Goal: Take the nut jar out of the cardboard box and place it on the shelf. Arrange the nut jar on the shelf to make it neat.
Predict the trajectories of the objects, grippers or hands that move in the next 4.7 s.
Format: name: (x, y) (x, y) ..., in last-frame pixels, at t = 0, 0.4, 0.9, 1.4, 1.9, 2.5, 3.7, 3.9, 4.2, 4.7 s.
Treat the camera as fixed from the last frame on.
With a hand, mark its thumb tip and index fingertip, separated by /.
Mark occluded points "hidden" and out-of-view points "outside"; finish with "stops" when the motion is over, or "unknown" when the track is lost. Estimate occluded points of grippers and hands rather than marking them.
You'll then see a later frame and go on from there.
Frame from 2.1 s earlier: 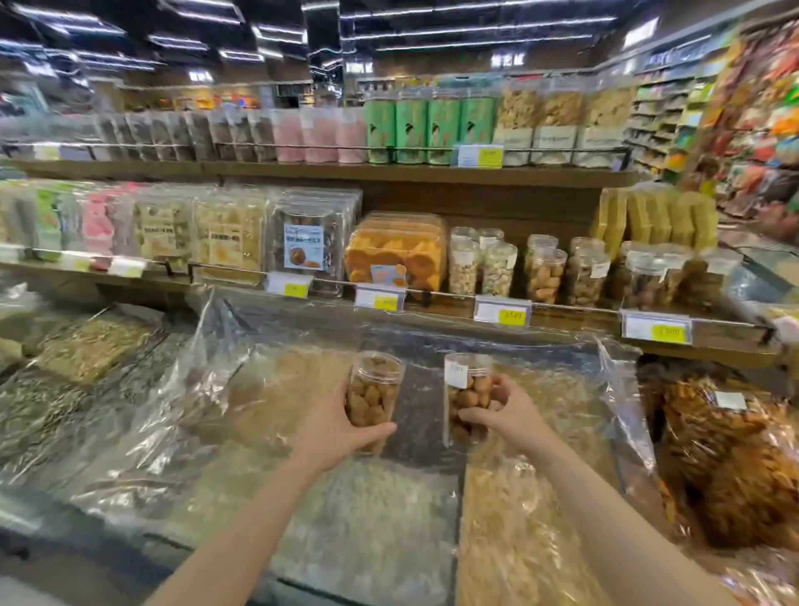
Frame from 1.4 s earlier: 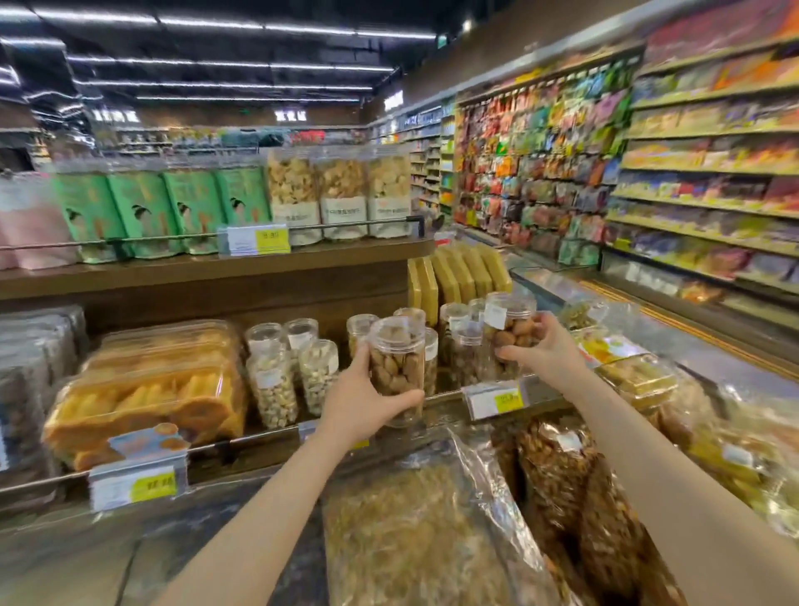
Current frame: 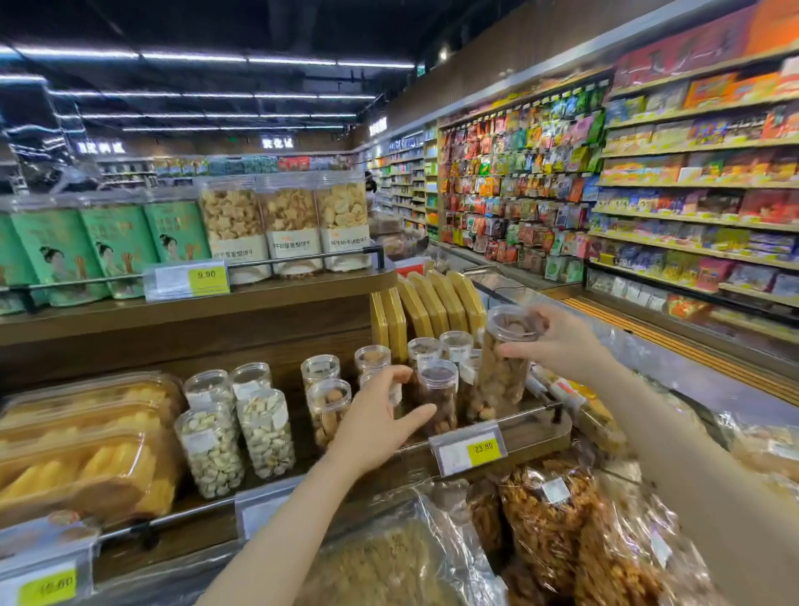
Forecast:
clear jar of brown nuts: (321, 374) (321, 374) (321, 374) (321, 374) (321, 374) (320, 378) (307, 389) stops
clear jar of brown nuts: (372, 361) (372, 361) (372, 361) (372, 361) (372, 361) (370, 364) (362, 369) stops
left hand: (433, 404)/(413, 366) (401, 408)/(393, 382) (372, 408)/(368, 378) (199, 412)/(199, 392) (212, 425)/(212, 401) (316, 363)/(322, 345) (323, 362)/(311, 354) (317, 362)/(317, 354) (316, 362)/(314, 350) (311, 368)/(312, 353)
right hand: (493, 344)/(515, 318) (503, 354)/(533, 335) (497, 344)/(525, 319) (278, 403)/(273, 371) (246, 429)/(255, 402) (357, 350)/(361, 337) (350, 356)/(362, 346) (363, 360)/(363, 353) (350, 365)/(354, 344) (355, 361)/(345, 339)

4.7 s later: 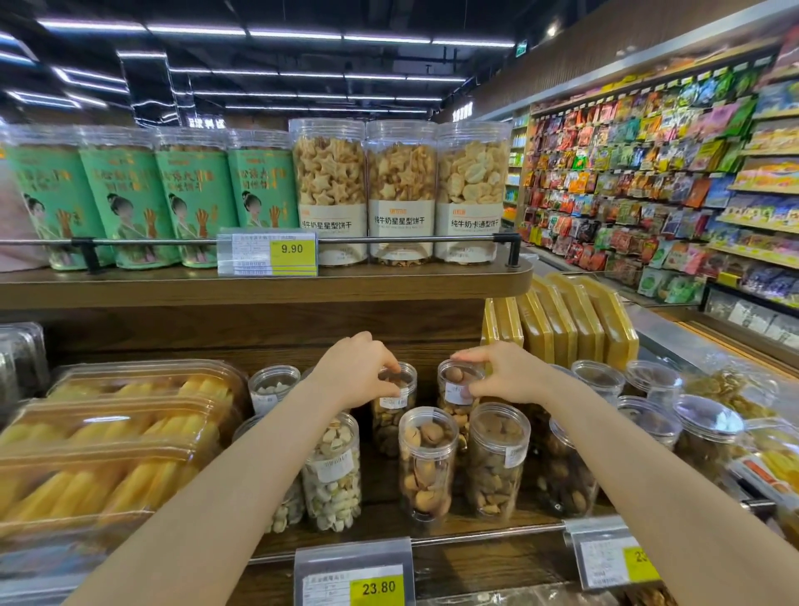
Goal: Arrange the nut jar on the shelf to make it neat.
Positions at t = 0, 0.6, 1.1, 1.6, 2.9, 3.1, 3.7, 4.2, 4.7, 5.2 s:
clear jar of brown nuts: (427, 465) (417, 469) (421, 471) (414, 468) (408, 464) stops
clear jar of brown nuts: (393, 407) (395, 386) stops
clear jar of pecans: (644, 431) (644, 431) (644, 431) (644, 431) (634, 451) stops
clear jar of brown nuts: (553, 385) (553, 385) (553, 385) (553, 385) (553, 385) (553, 385) (560, 392) (533, 401) (532, 389) (532, 389)
clear jar of brown nuts: (597, 382) (597, 382) (597, 382) (597, 382) (597, 382) (597, 382) (597, 382) (585, 395) (591, 393) (590, 388)
left hand: (403, 387)/(404, 365) (422, 451)/(436, 430) (447, 425)/(437, 404) (421, 447)/(427, 423) (622, 442)/(595, 426) (617, 435)/(597, 402) (576, 365)/(569, 346) (561, 396)/(548, 358) (608, 384)/(609, 363) (657, 404)/(652, 390)
right hand: (461, 387)/(446, 352) (506, 456)/(491, 411) (504, 453)/(490, 412) (491, 453)/(494, 420) (648, 438)/(639, 413) (664, 442)/(633, 406) (630, 391)/(620, 357) (591, 396)/(581, 364) (644, 389)/(656, 373) (710, 421)/(684, 387)

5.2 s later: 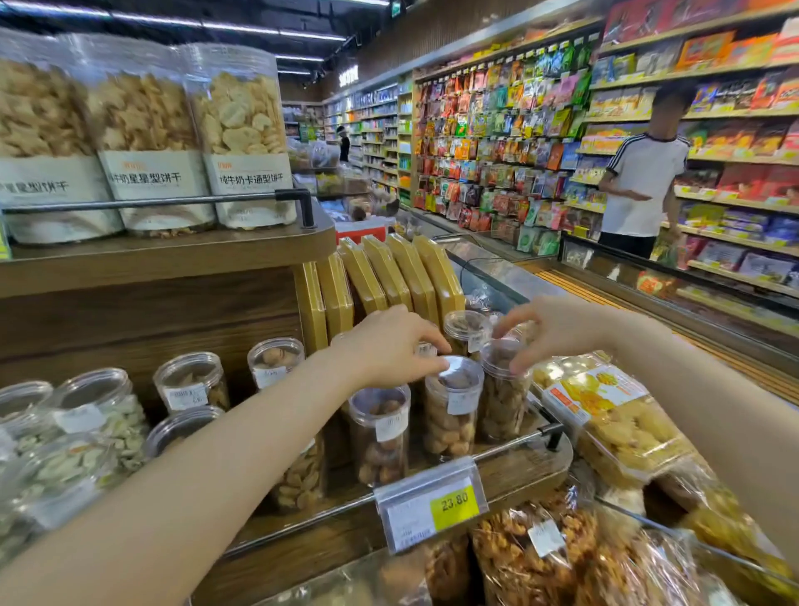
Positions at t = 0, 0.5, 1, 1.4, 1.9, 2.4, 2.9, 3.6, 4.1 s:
clear jar of brown nuts: (185, 440) (185, 440) (185, 440) (185, 440) (185, 440) (185, 440) (185, 440) (188, 475) (156, 466)
clear jar of almonds: (297, 465) (297, 465) (297, 465) (297, 465) (297, 465) (297, 465) (297, 465) (265, 449) (233, 434)
left hand: (453, 356)/(456, 342) (459, 386)/(458, 364) (459, 386)/(456, 366) (389, 378)/(390, 342) outside outside outside (162, 445)/(181, 424) (135, 431)/(147, 418)
right hand: (504, 363)/(488, 334) (515, 380)/(496, 338) (508, 372)/(502, 337) (462, 354)/(454, 316) (139, 455)/(159, 400) (57, 472)/(60, 423) (43, 473)/(60, 425) (260, 425)/(258, 403) (219, 411)/(222, 389)

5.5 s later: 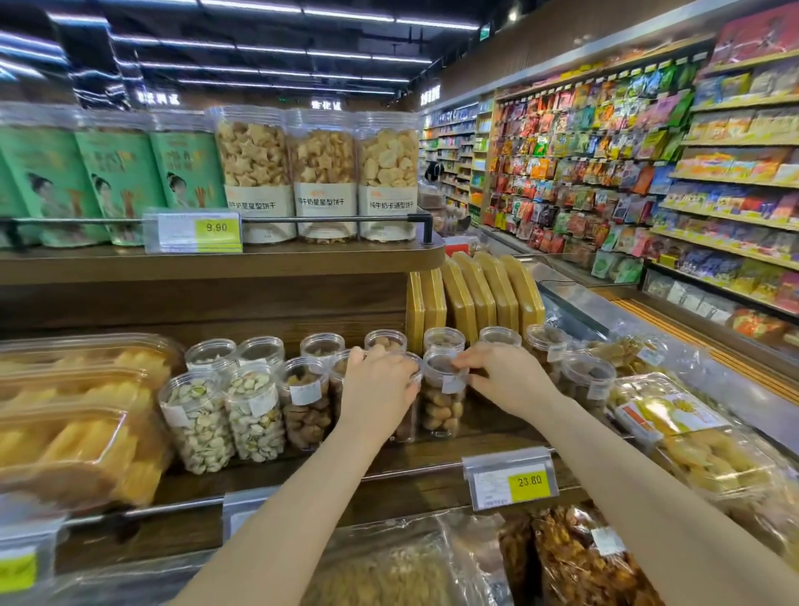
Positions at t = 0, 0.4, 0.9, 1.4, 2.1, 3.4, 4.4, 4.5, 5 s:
clear jar of brown nuts: (584, 390) (584, 390) (574, 399) (492, 395) stops
clear jar of brown nuts: (547, 351) (547, 351) (547, 351) (547, 351) (502, 344) (488, 343) hidden hidden (492, 340)
left hand: (419, 368)/(417, 364) (497, 378)/(493, 350) (485, 366)/(472, 350) (464, 353)/(454, 362) (439, 341)/(434, 336) (312, 346)/(312, 348) (411, 338)/(412, 345) (399, 339)/(406, 341) (431, 345)/(436, 334)
right hand: (466, 369)/(449, 353) (544, 377)/(527, 341) (588, 380)/(575, 363) (514, 358)/(503, 349) (523, 354)/(495, 335) (379, 344)/(368, 341) (475, 338)/(454, 335) (460, 341)/(443, 344) (517, 342)/(497, 333)

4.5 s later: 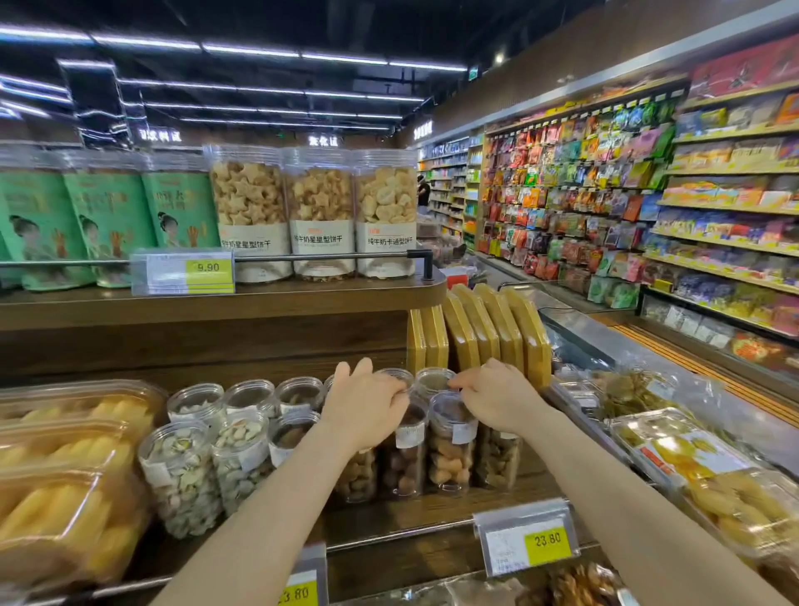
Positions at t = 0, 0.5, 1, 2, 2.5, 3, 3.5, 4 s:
clear jar of brown nuts: (498, 450) (498, 450) (501, 440) (501, 433) stops
clear jar of brown nuts: hidden (498, 378) (475, 381) stops
clear jar of pistachios: (182, 480) (182, 480) (182, 480) (166, 471) (161, 476) (168, 471) (178, 480) (178, 480)
clear jar of brown nuts: (296, 444) (296, 444) (296, 444) (286, 478) (288, 469) (292, 450) stops
clear jar of almonds: (356, 462) (356, 462) (356, 462) (340, 453) (339, 447) (336, 450) (343, 459) (348, 456)
left hand: (401, 381)/(407, 382) (435, 387)/(439, 373) (476, 417)/(460, 378) (219, 507)/(217, 426) (237, 499)/(234, 419) (203, 516)/(173, 431) (338, 481)/(353, 406) (346, 474)/(360, 405)
right hand: (465, 382)/(446, 384) (525, 381)/(502, 371) (496, 408)/(481, 368) (294, 495)/(283, 460) (297, 485)/(267, 434) (247, 485)/(225, 431) (409, 453)/(391, 398) (417, 455)/(391, 406)

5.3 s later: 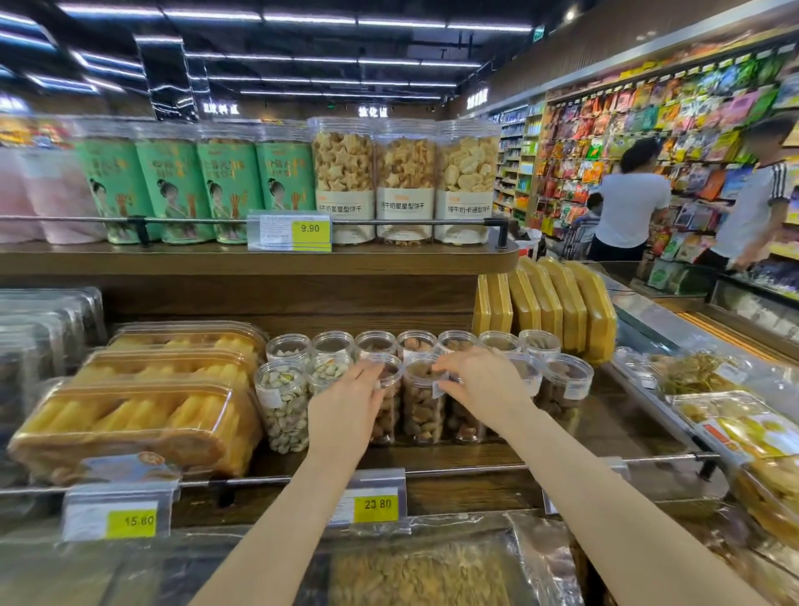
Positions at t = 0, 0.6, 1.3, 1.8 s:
clear jar of dark round nuts: (466, 406) (470, 402) (469, 386) hidden
left hand: (381, 402)/(382, 373) (417, 399)/(405, 366) (526, 377)/(516, 362) (377, 375)/(379, 348)
right hand: (438, 377)/(429, 359) (462, 378)/(456, 345) (573, 385)/(561, 361) (419, 379)/(411, 351)

